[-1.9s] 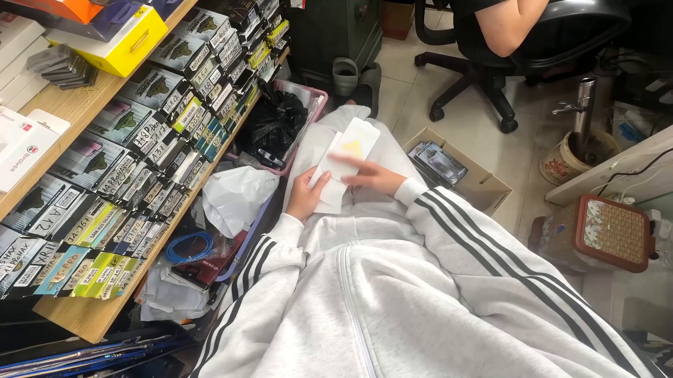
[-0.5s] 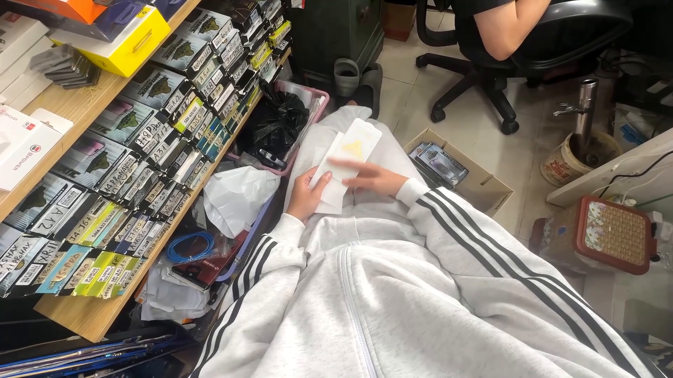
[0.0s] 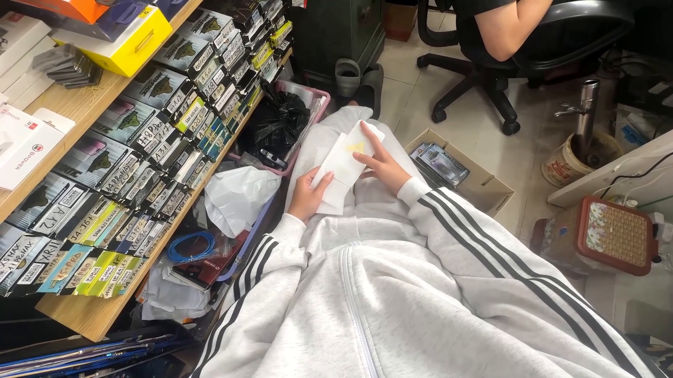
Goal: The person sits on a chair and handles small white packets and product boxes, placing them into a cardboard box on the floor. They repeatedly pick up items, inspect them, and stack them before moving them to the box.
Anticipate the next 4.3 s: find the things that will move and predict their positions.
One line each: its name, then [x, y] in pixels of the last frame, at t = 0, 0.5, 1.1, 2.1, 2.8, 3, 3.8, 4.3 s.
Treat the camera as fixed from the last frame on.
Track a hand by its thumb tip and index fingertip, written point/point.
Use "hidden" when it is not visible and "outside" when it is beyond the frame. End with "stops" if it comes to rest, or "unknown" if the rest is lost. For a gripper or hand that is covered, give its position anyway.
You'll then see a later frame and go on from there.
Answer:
white screen protector with yellow mark: [352, 153] [352, 152] [348, 148] [341, 143] [349, 148] [345, 141] [351, 153] [352, 146]
white paper sleeve: [331, 182] [330, 181] [328, 178] [326, 174] [332, 179] [333, 176] [346, 187] [344, 179]
left hand: [335, 170]/[337, 175] [335, 171]/[337, 174] [330, 167]/[332, 172] [324, 165]/[325, 162] [332, 167]/[331, 163] [331, 162]/[331, 159] [333, 164]/[346, 176] [333, 153]/[334, 177]
right hand: [351, 154]/[361, 121] [349, 160]/[350, 132] [344, 175]/[332, 154] [353, 159]/[343, 147] [351, 158]/[346, 137] [369, 133]/[385, 105] [357, 152]/[343, 144] [360, 144]/[342, 139]

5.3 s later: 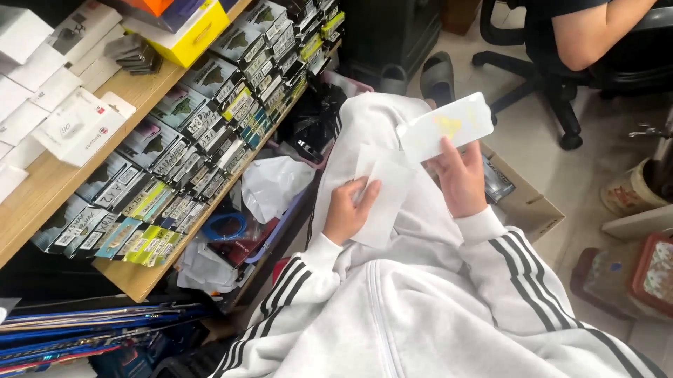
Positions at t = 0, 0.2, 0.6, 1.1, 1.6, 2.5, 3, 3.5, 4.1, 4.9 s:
white screen protector with yellow mark: [446, 127] [437, 131] [431, 140] [410, 158] hidden hidden hidden hidden hidden hidden
white paper sleeve: [383, 203] [380, 205] [378, 207] [381, 211] [377, 208] [370, 193] [372, 194] [369, 193] [375, 200] [383, 201]
white paper sleeve: [365, 163] [359, 166] [358, 167] [364, 170] [387, 168] [542, 186] [501, 219] [493, 221] stops
left hand: [379, 184]/[378, 196] [377, 183]/[377, 196] [373, 185]/[373, 202] [378, 190]/[380, 198] [373, 185]/[378, 188] [367, 183]/[381, 183] [369, 184]/[383, 183] [365, 183]/[380, 183] [377, 198]/[380, 176] [382, 204]/[380, 185]
right hand: [446, 138]/[448, 123] [428, 145]/[435, 127] [419, 156]/[424, 138] [417, 160]/[432, 125] [401, 174]/[399, 155] [547, 202]/[549, 196] [488, 237]/[497, 234] [480, 233]/[488, 231] [412, 159]/[406, 148] [403, 163]/[396, 169]

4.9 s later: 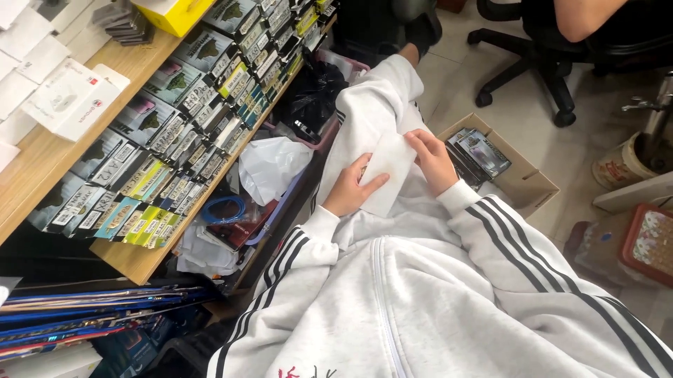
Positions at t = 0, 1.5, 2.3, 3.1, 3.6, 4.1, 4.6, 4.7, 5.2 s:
white screen protector with yellow mark: hidden [398, 152] [441, 120] [399, 145] [396, 143] [397, 145] [397, 146] [396, 146] [393, 141]
white paper sleeve: [388, 174] [384, 170] [379, 164] [377, 170] [372, 166] [374, 168] [374, 169] [374, 167] [367, 161]
left hand: [387, 176]/[384, 158] [385, 175]/[383, 175] [382, 169]/[380, 172] [384, 168]/[377, 180] [379, 166]/[374, 174] [381, 167]/[377, 175] [379, 168]/[376, 175] [379, 165]/[375, 173] [374, 161]/[370, 171]
right hand: [407, 135]/[400, 142] [413, 136]/[407, 140] [455, 119]/[447, 119] [412, 136]/[449, 95] [385, 172]/[369, 158] [390, 161]/[391, 128] [408, 140]/[412, 112] [409, 141]/[424, 107] [394, 159]/[385, 134]

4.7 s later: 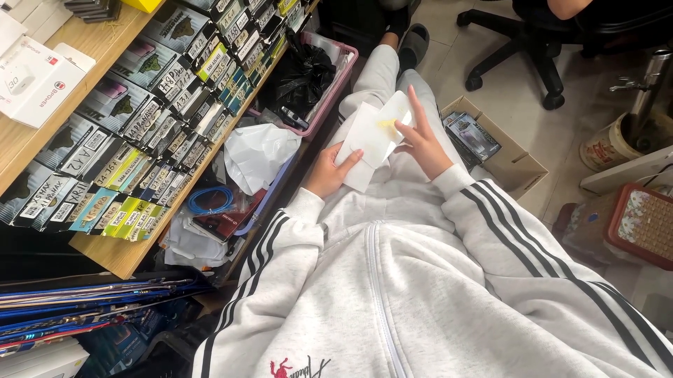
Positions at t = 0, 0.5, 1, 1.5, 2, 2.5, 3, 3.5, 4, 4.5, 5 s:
white screen protector with yellow mark: [384, 127] [381, 122] [372, 118] [379, 121] [383, 128] [386, 132] [387, 131] [390, 131] [388, 131] [388, 128] [379, 122]
white paper sleeve: [362, 150] [355, 144] [349, 140] [354, 145] [358, 148] [361, 152] [361, 151] [362, 149] [361, 151] [360, 149] [354, 141]
left hand: [367, 148]/[364, 156] [361, 144]/[358, 154] [355, 139]/[354, 147] [358, 140]/[357, 147] [364, 144]/[360, 157] [367, 148]/[362, 159] [369, 147]/[363, 159] [368, 150]/[366, 160] [369, 148]/[363, 161] [367, 146]/[363, 157] [358, 140]/[357, 151]
right hand: [396, 121]/[411, 85] [382, 141]/[372, 116] [371, 164]/[355, 146] [393, 128]/[391, 106] [375, 167]/[362, 146] [390, 133]/[395, 99] [388, 134]/[383, 108] [368, 173]/[355, 144] [400, 123]/[413, 89] [382, 141]/[379, 112] [369, 164]/[355, 141]

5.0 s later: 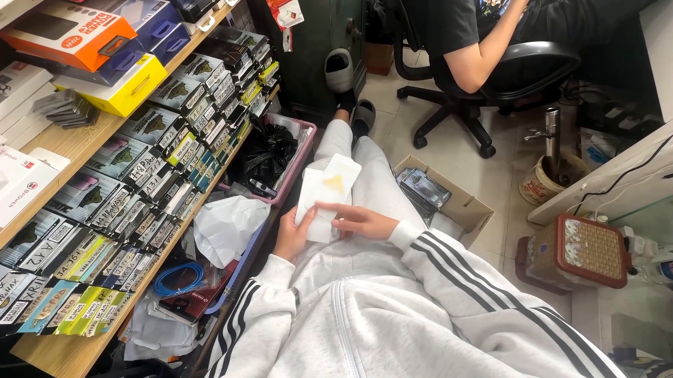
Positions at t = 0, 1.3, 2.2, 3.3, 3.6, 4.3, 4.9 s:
right hand: [330, 223]/[316, 204] [333, 216]/[317, 204] [345, 192]/[348, 163] [342, 195]/[349, 162] [331, 231]/[316, 206] [337, 211]/[330, 181] [344, 194]/[338, 173]

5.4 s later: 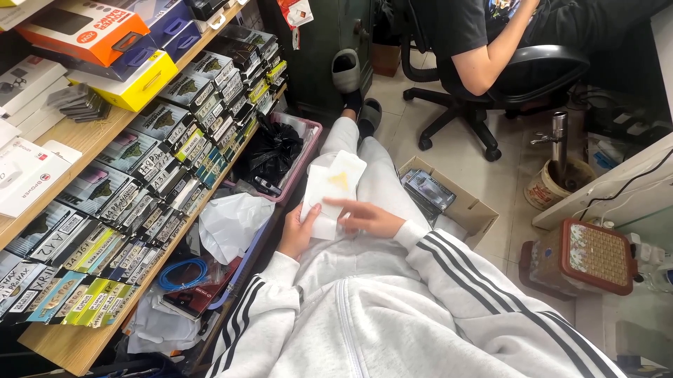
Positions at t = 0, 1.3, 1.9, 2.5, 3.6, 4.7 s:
white screen protector with yellow mark: [340, 184] [338, 182] [337, 182] [340, 183] [350, 192] [354, 192]
white paper sleeve: [319, 203] [317, 201] [317, 202] [319, 204] [331, 212] [332, 212]
left hand: [321, 199]/[324, 208] [321, 199]/[322, 208] [319, 199]/[321, 209] [320, 203]/[324, 209] [334, 206]/[334, 215] [334, 209]/[333, 218]
right hand: [339, 225]/[325, 201] [340, 224]/[325, 217] [346, 207]/[339, 180] [353, 193]/[351, 166] [353, 189]/[363, 156] [338, 231]/[322, 203]

